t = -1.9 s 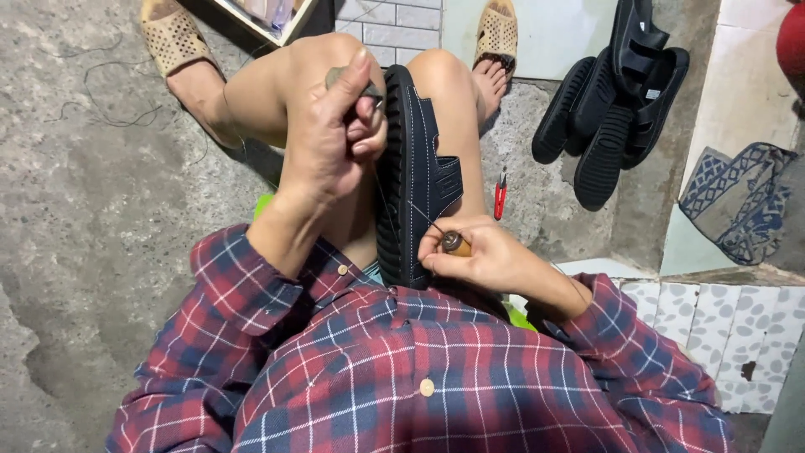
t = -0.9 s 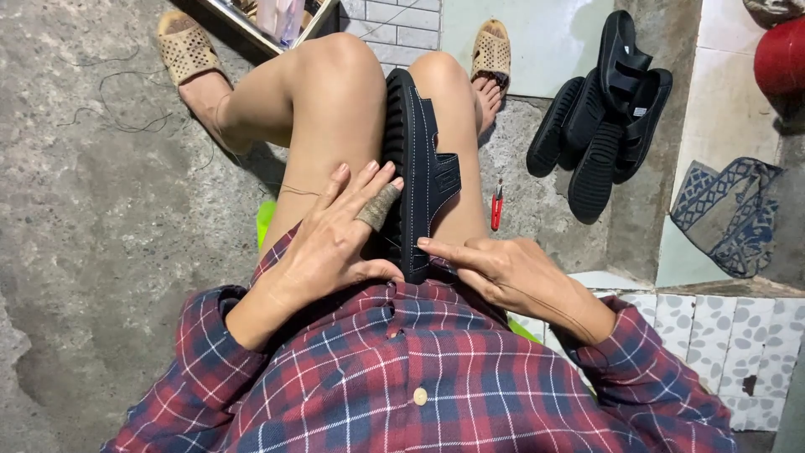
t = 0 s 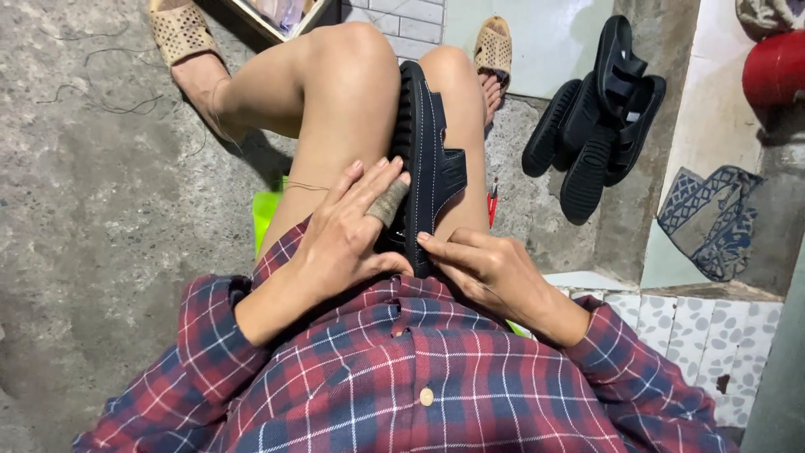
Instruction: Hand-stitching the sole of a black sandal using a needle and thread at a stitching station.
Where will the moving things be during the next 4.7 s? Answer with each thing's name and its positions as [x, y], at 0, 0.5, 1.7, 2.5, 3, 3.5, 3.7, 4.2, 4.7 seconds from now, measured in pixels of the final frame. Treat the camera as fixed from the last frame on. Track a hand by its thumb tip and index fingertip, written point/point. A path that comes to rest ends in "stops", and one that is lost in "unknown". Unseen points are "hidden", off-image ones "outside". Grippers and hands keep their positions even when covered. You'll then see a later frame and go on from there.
wooden-handled stitching awl: hidden hidden hidden [475, 253] [462, 256] [450, 260] [452, 260] [458, 259] [465, 258]
dark sewing thread: [306, 186] hidden [392, 248] [442, 247] [457, 245] [435, 244] [436, 244] [496, 239] [426, 246]
left hand: [415, 276]/[406, 186] [401, 262]/[416, 262] [397, 245]/[390, 243] [404, 241]/[394, 222] [425, 256]/[418, 231] [395, 227]/[386, 223] [390, 230]/[375, 219] [386, 259]/[377, 268] [392, 176]/[399, 210]
right hand: [440, 257]/[420, 244] [448, 262]/[426, 249] [444, 260]/[416, 245] [521, 279]/[477, 251] [542, 246]/[543, 208] [462, 277]/[457, 270] [466, 279]/[454, 269] [680, 312]/[695, 319] [447, 270]/[443, 258]

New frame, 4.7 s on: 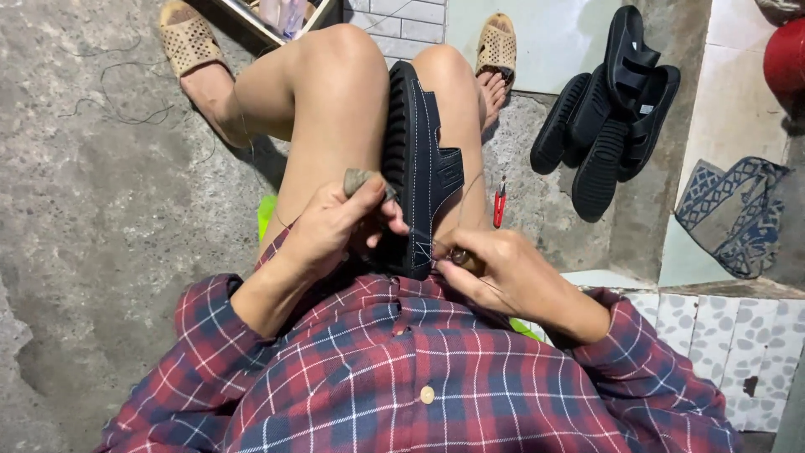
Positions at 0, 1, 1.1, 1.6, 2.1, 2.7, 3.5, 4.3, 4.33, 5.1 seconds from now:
wooden-handled stitching awl: [458, 257] hidden hidden hidden hidden hidden hidden [518, 272] [522, 268] [453, 255]
dark sewing thread: [421, 245] [421, 240] [470, 192] [470, 192] [470, 192] [470, 192] [392, 230] [414, 236] [415, 236] [422, 248]
left hand: [383, 176]/[391, 210] [343, 72]/[311, 101] [298, 85]/[250, 99] [407, 274]/[356, 237] [414, 274]/[405, 162] [415, 269]/[400, 156] [382, 234]/[394, 228] [361, 226]/[377, 173] [357, 222]/[372, 171] [403, 266]/[403, 263]
right hand: [440, 270]/[436, 257] [454, 238]/[442, 209] [466, 251]/[442, 216] [459, 260]/[427, 230] [457, 262]/[425, 227] [432, 250]/[414, 223] [447, 251]/[422, 236] [502, 294]/[480, 219] [505, 295]/[489, 213] [465, 264]/[453, 254]

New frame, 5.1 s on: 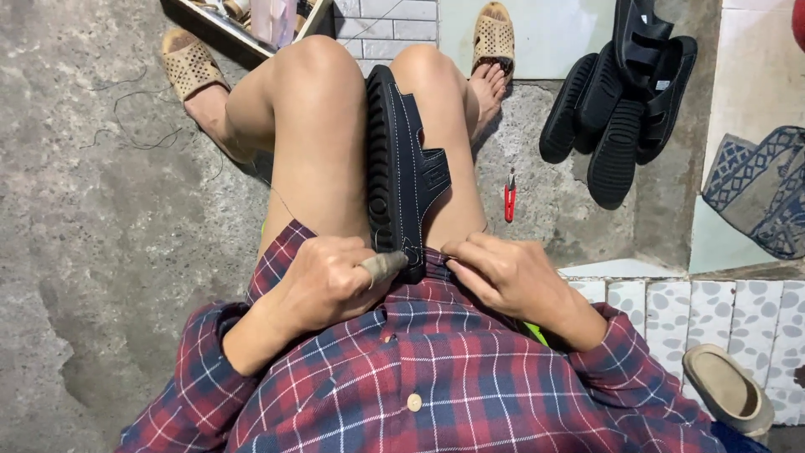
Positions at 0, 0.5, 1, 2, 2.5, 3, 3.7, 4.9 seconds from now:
wooden-handled stitching awl: [443, 257] [439, 254] [442, 247] [448, 235] hidden hidden hidden hidden
dark sewing thread: [413, 252] [410, 249] [456, 238] [404, 207] [456, 202] [456, 202] [456, 202] [387, 227]
left hand: [388, 272]/[389, 269] [380, 280]/[365, 283] [369, 264]/[347, 233] [400, 33]/[380, 78] [265, 86]/[239, 104] [388, 267]/[337, 234] [397, 261]/[354, 206] [382, 244]/[374, 219]
right hand: [454, 266]/[443, 256] [449, 265]/[449, 261] outside [415, 247]/[420, 247] [469, 243]/[448, 208] [449, 253]/[413, 224] [441, 249]/[406, 221] [429, 248]/[401, 232]

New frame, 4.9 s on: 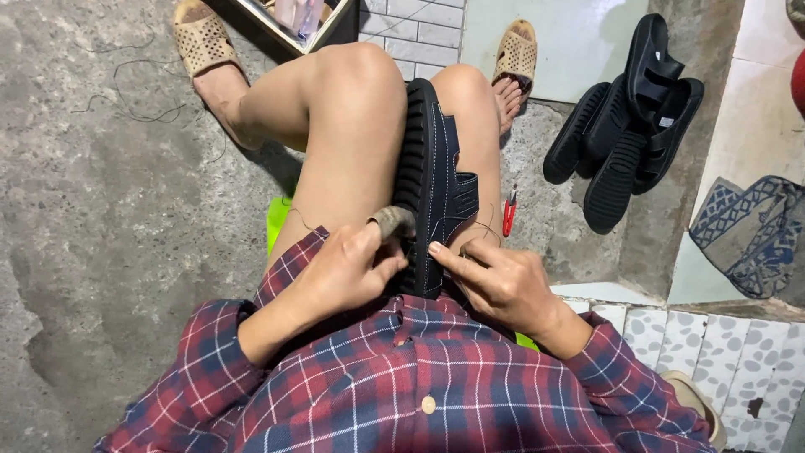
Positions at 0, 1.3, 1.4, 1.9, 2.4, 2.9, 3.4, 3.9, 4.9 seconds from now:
wooden-handled stitching awl: hidden [604, 234] [561, 254] [473, 273] [478, 280] [480, 281] [478, 292] [473, 269] [465, 229]
dark sewing thread: [410, 242] [440, 257] [448, 258] [442, 255] [445, 258] [444, 257] [460, 263] [476, 268] [431, 196]
left hand: [408, 260]/[400, 233] [363, 216]/[339, 223] [374, 215]/[381, 181] [420, 263]/[391, 254] [416, 273]/[401, 214] [408, 273]/[389, 216] [420, 274]/[385, 228] [402, 270]/[396, 281] [433, 37]/[419, 89]
right hand: [454, 269]/[428, 251] [566, 232]/[585, 203] [550, 258]/[550, 233] [477, 288]/[479, 275] [475, 291]/[474, 280] [483, 296]/[476, 282] [473, 307]/[474, 304] outside [433, 247]/[440, 250]

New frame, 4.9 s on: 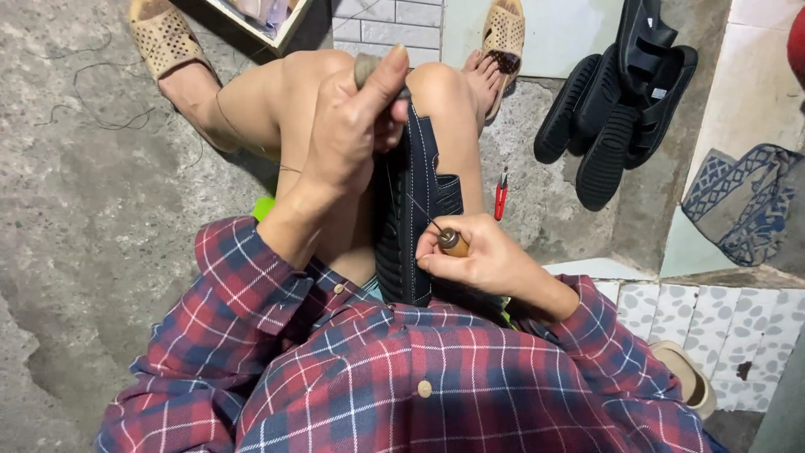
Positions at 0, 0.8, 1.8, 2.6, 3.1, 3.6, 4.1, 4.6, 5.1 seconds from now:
wooden-handled stitching awl: [450, 240] hidden hidden hidden hidden [479, 274] [453, 280] [451, 278] [457, 283]
dark sewing thread: [413, 214] [472, 237] [472, 237] [393, 246] [441, 246] [440, 253] [424, 259] [423, 258] [439, 256]
left hand: [401, 52]/[391, 107] [407, 295]/[348, 262] [411, 295]/[392, 189] [380, 253]/[374, 258] [388, 255]/[359, 259] [411, 261]/[410, 236] [404, 297]/[399, 288] [405, 303]/[381, 303] [354, 302]/[313, 305]
right hand: [419, 260]/[426, 264] [457, 281]/[427, 250] [432, 268]/[412, 247] [441, 273]/[414, 256] [512, 278]/[471, 248] [488, 290]/[463, 268] [457, 292]/[445, 283] [453, 291]/[443, 286] [789, 361]/[758, 332]

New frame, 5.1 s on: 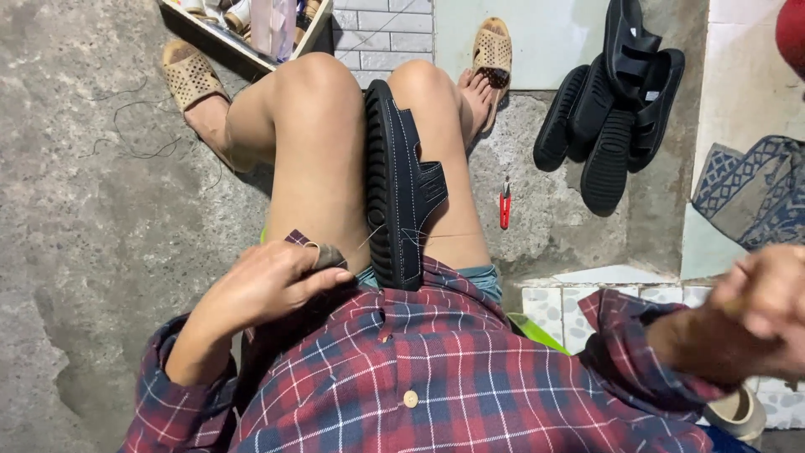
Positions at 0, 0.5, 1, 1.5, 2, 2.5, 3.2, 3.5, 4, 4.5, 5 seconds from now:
wooden-handled stitching awl: [442, 254] [447, 257] [443, 216] [425, 250] [424, 258] [423, 266] hidden hidden hidden hidden hidden
dark sewing thread: [428, 235] [408, 239] [401, 189] [400, 219] [399, 220] [398, 229] [458, 220] stops
left hand: [345, 276]/[308, 281] [371, 145]/[377, 174] outside/[393, 39] [418, 65]/[411, 103] [418, 78]/[407, 108] [415, 100]/[409, 134] [184, 206]/[159, 171] [374, 275]/[369, 180] [374, 298]/[341, 248] [385, 298]/[381, 191] [383, 294]/[380, 177]
right hand: [786, 310]/[752, 288] [425, 259]/[426, 257] [411, 231]/[419, 234] [393, 262]/[411, 251] [391, 274]/[409, 265] [392, 285]/[403, 274] [496, 223]/[491, 180] [440, 256]/[422, 218] [418, 264]/[401, 224] [437, 265]/[414, 230] [433, 260]/[398, 232]

